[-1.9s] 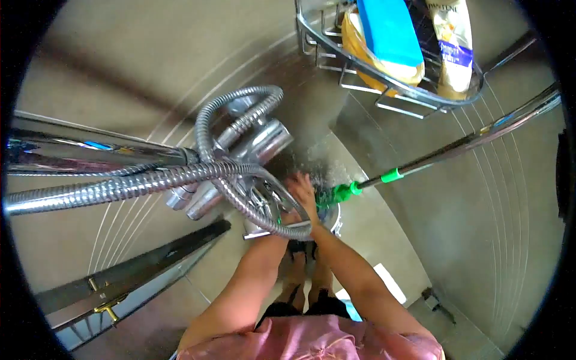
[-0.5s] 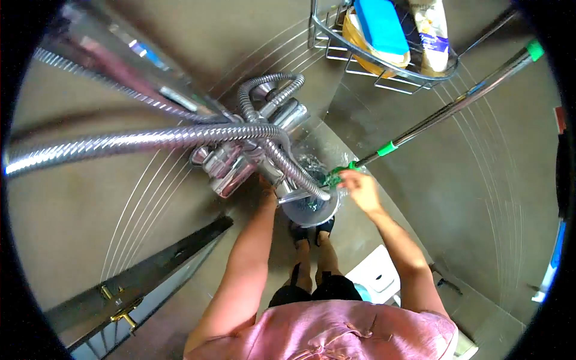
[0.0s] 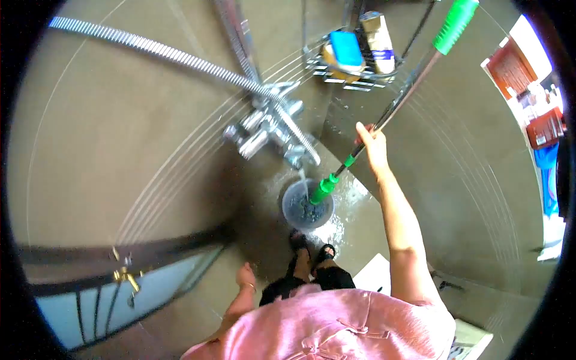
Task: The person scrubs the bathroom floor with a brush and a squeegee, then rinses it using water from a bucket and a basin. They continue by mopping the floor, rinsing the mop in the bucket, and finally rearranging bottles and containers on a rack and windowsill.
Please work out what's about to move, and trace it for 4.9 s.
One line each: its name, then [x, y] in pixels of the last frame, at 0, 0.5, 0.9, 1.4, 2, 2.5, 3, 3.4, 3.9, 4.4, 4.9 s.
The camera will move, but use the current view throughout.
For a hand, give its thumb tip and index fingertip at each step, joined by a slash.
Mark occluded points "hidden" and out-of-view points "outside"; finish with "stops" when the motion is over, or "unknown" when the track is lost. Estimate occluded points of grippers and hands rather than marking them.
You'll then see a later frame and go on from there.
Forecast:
mop with green grip: [371, 137] [389, 220] [387, 175] [388, 268] [399, 305] [394, 303] [387, 279] [380, 283] [367, 284] stops
left hand: [248, 265]/[249, 270] [259, 325]/[253, 326] [258, 336]/[255, 336] [256, 330]/[256, 329] [272, 216]/[275, 216] [313, 156]/[313, 150] [312, 157]/[313, 153] stops
right hand: [361, 129]/[364, 136] [398, 205]/[398, 212] [399, 141]/[399, 150] [431, 267]/[423, 259] [442, 307]/[435, 314] [424, 301]/[417, 308] [420, 270]/[414, 272] [411, 274]/[404, 282] [396, 279]/[393, 288] [399, 277]/[395, 286] [401, 277]/[397, 286]

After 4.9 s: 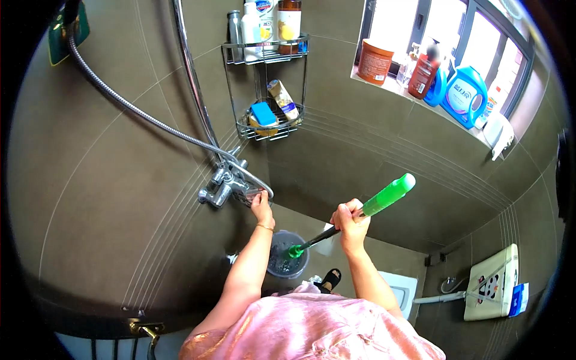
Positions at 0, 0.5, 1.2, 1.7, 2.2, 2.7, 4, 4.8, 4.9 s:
mop with green grip: [329, 233] [331, 238] [331, 241] [288, 189] [275, 153] [286, 141] [264, 128] stops
left hand: [264, 192]/[267, 190] [264, 191]/[266, 190] [266, 193]/[268, 191] [263, 199]/[263, 190] [274, 139]/[266, 132] [279, 118]/[274, 123] [261, 140]/[229, 129] [261, 146]/[227, 135] [262, 146]/[229, 134]
right hand: [341, 206]/[345, 216] [343, 209]/[347, 219] [336, 212]/[339, 219] [275, 199]/[283, 201] [272, 184]/[271, 162] [284, 156]/[283, 154] [292, 14]/[311, 1] [253, 33]/[251, 28] [255, 34]/[251, 28]

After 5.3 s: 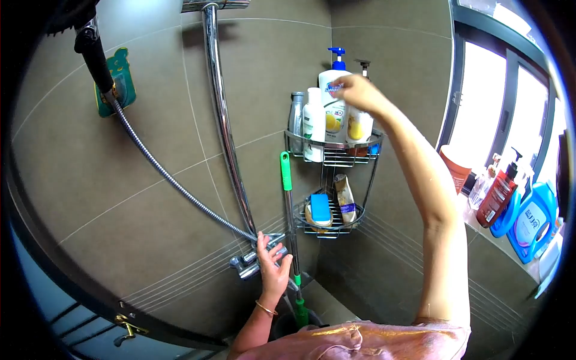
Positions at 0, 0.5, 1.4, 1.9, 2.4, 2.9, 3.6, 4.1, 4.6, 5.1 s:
large white bottle with blue pump: [335, 108] [334, 104] [359, 151] [331, 259] [295, 258] [273, 257] [278, 254] [291, 254] [282, 258] [284, 257]
brown pump bottle with white label: [360, 124] [360, 124] [360, 124] [360, 124] [362, 120] [347, 110] [325, 110] stops
small blue razor: hidden hidden hidden hidden hidden hidden [360, 139] [351, 128] [342, 119] [352, 122]
left hand: [291, 256]/[262, 235] [302, 249]/[287, 226] [330, 256]/[289, 208] [336, 281]/[333, 262] [307, 279]/[297, 262] [287, 275]/[273, 260] [291, 272]/[278, 258] [302, 273]/[290, 256] [295, 277]/[284, 261] [295, 276]/[282, 259]
right hand: [338, 92]/[336, 80] [336, 54]/[334, 50] [386, 86]/[380, 66] [405, 228]/[431, 181] [363, 119]/[387, 102] [341, 110]/[360, 99] [331, 113]/[332, 101] [364, 140]/[363, 136] [349, 125]/[350, 119] [356, 117]/[363, 115]

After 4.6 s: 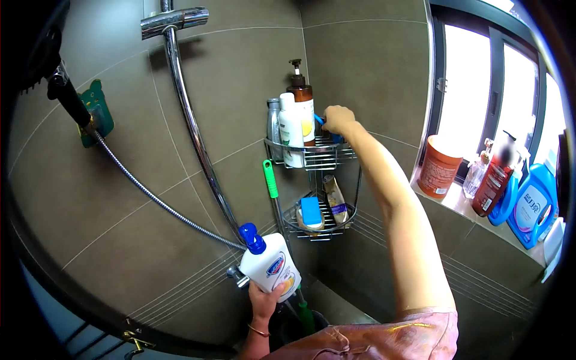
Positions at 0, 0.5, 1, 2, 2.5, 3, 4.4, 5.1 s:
large white bottle with blue pump: [271, 266] [275, 265] [340, 259] [416, 206] [485, 172] [481, 167] stops
orange jar: [440, 167] [440, 167] [441, 168] [456, 172] [455, 175] [441, 172] [352, 97] [348, 110]
small blue razor: [321, 121] [328, 124] [333, 155] stops
left hand: [284, 285]/[273, 270] [285, 283]/[271, 268] [343, 281]/[337, 263] [413, 239]/[411, 214] [449, 181]/[447, 149] [430, 196]/[417, 170] [344, 100]/[329, 92] [315, 112]/[312, 103]
right hand: [329, 126]/[330, 120] [332, 118]/[340, 115] [432, 186]/[473, 168] [436, 237]/[446, 201] [477, 204]/[494, 199] [459, 200]/[484, 195] [355, 113]/[370, 78] [350, 112]/[359, 89]

